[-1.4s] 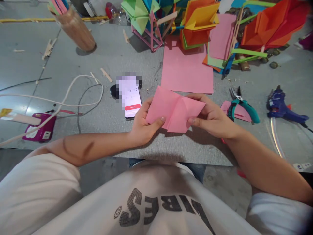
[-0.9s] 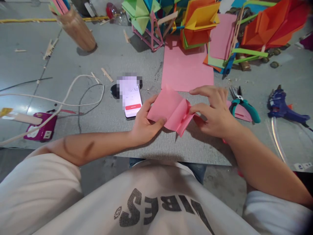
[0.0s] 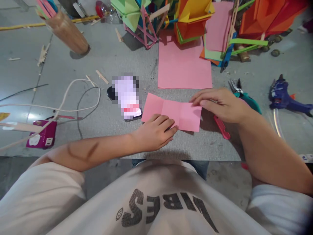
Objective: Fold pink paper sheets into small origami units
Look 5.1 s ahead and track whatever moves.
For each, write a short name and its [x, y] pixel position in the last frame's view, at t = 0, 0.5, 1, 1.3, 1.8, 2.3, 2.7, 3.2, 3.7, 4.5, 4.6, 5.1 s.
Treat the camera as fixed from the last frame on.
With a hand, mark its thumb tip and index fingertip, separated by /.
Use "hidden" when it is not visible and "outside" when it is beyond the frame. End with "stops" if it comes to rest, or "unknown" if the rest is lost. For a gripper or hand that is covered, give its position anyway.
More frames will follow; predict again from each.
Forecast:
left hand: [172, 136]/[176, 127] [172, 137]/[178, 127] [173, 136]/[179, 127] [173, 137]/[179, 125] stops
right hand: [197, 104]/[192, 106] [190, 107]/[189, 101] [192, 107]/[192, 96] [190, 109]/[190, 99] [188, 107]/[182, 101] [175, 108]/[175, 100] [172, 107]/[170, 94] [170, 105]/[165, 89] [171, 104]/[167, 85] [171, 108]/[163, 101] [172, 108]/[165, 103] [174, 100]/[173, 101]

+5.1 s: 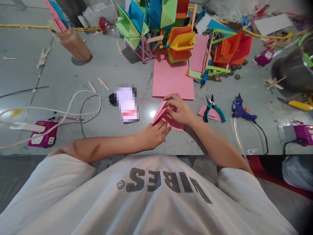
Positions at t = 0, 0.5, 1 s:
right hand: [165, 109]/[164, 109] [164, 113]/[165, 111] [167, 111]/[170, 111]

